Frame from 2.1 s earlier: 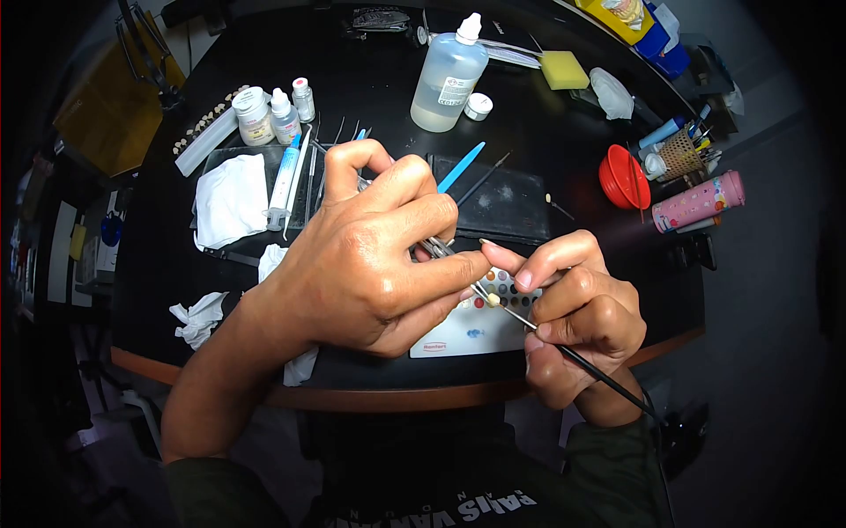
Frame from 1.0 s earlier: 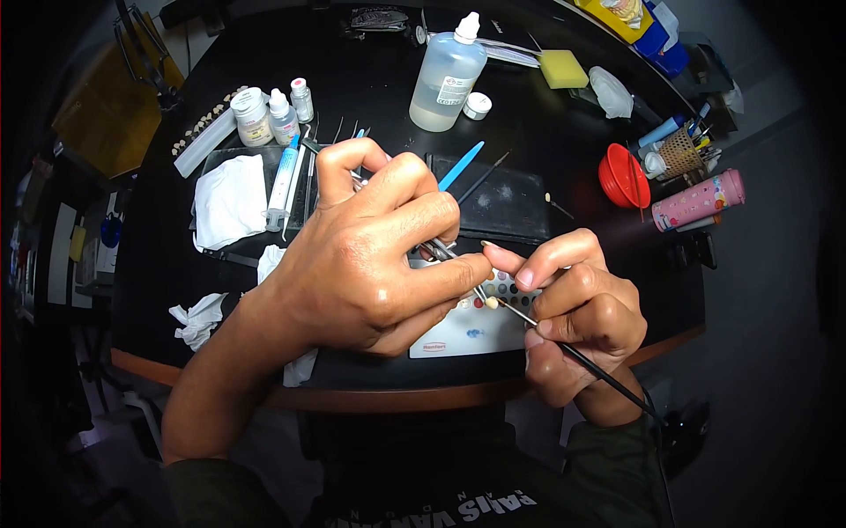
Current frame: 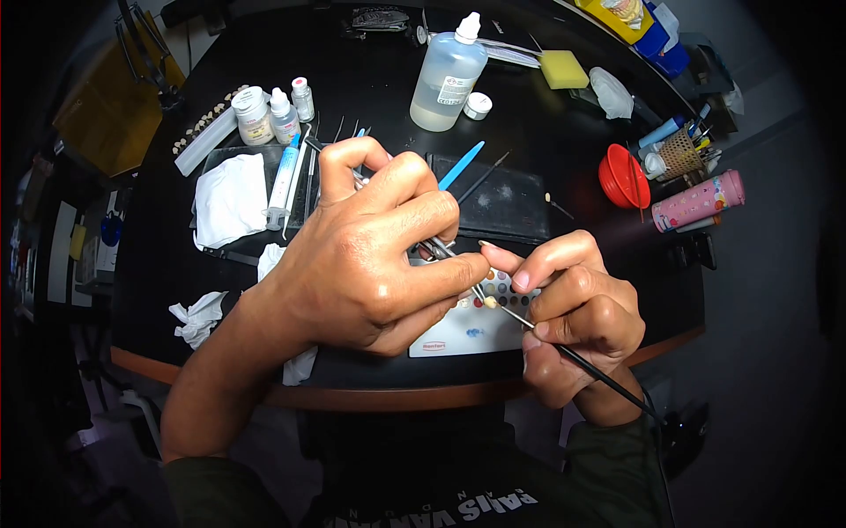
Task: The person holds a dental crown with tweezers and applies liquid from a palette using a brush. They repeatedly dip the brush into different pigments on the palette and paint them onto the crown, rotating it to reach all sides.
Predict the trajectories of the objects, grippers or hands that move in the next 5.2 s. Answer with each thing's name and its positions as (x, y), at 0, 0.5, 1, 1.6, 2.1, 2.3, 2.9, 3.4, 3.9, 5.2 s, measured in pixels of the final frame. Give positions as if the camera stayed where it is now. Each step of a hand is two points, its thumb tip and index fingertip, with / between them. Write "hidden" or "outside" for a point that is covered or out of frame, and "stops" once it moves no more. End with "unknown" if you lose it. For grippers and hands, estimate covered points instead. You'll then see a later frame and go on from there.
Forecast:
metal tweezers: (434, 247) (434, 249) (427, 257) (428, 262) (428, 263) (427, 263) (429, 261) (431, 260) (438, 252) (439, 247)
fine black-handled paintbrush: (576, 359) (578, 359) (590, 342) (578, 352) (576, 352) (576, 352) (577, 352) (577, 351) (577, 356) (580, 357)
left hand: (437, 293)/(469, 270) (437, 296)/(466, 271) (434, 301)/(462, 273) (433, 297)/(449, 277) (431, 299)/(451, 273) (429, 300)/(450, 275) (428, 299)/(453, 272) (430, 298)/(455, 269) (433, 296)/(463, 266) (440, 296)/(470, 270)

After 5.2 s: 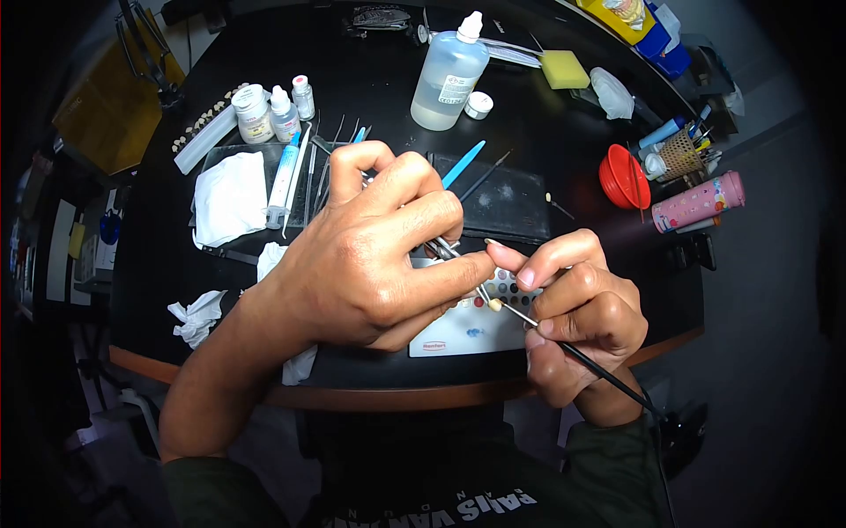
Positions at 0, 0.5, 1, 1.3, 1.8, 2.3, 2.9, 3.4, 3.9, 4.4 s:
metal tweezers: (440, 247) (440, 247) (440, 246) (440, 246) (440, 248) (439, 249) (433, 259) stops
fine black-handled paintbrush: (582, 358) (583, 362) (583, 362) (585, 361) (589, 358) (595, 355) (606, 327) (602, 334) (579, 358) (572, 363)
left hand: (441, 296)/(471, 269) (447, 298)/(471, 269) (446, 297)/(473, 268) (446, 297)/(473, 268) (444, 297)/(476, 268) (443, 297)/(475, 268) (440, 299)/(467, 273) (442, 299)/(460, 277) (438, 291)/(454, 272) (439, 291)/(452, 272)
right hand: (523, 327)/(547, 331) (525, 331)/(551, 336) (524, 330)/(549, 334) (524, 330)/(549, 335) (529, 330)/(551, 333) (539, 331)/(559, 333) (543, 311)/(557, 312) (533, 315)/(552, 319) (518, 322)/(543, 328) (513, 325)/(536, 331)

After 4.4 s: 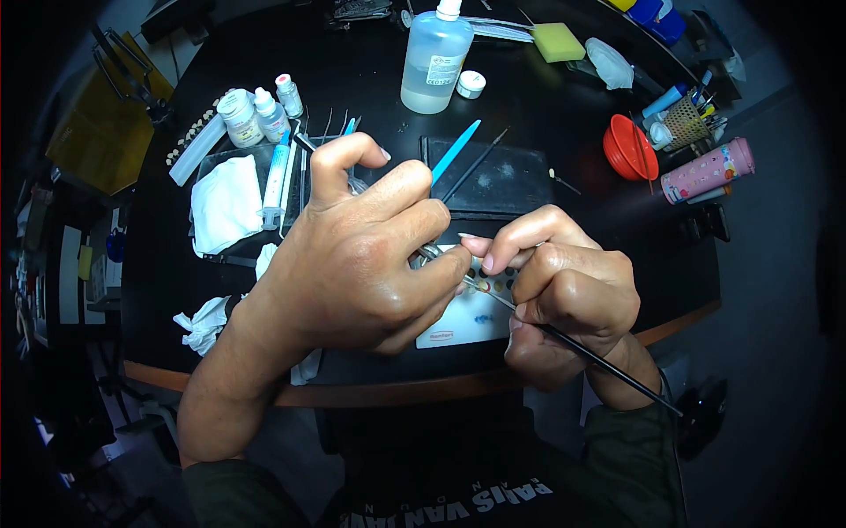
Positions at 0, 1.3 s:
fine black-handled paintbrush: (583, 350) (605, 329)
left hand: (439, 280)/(450, 259) (442, 282)/(471, 253)
right hand: (519, 311)/(542, 317) (535, 300)/(562, 305)

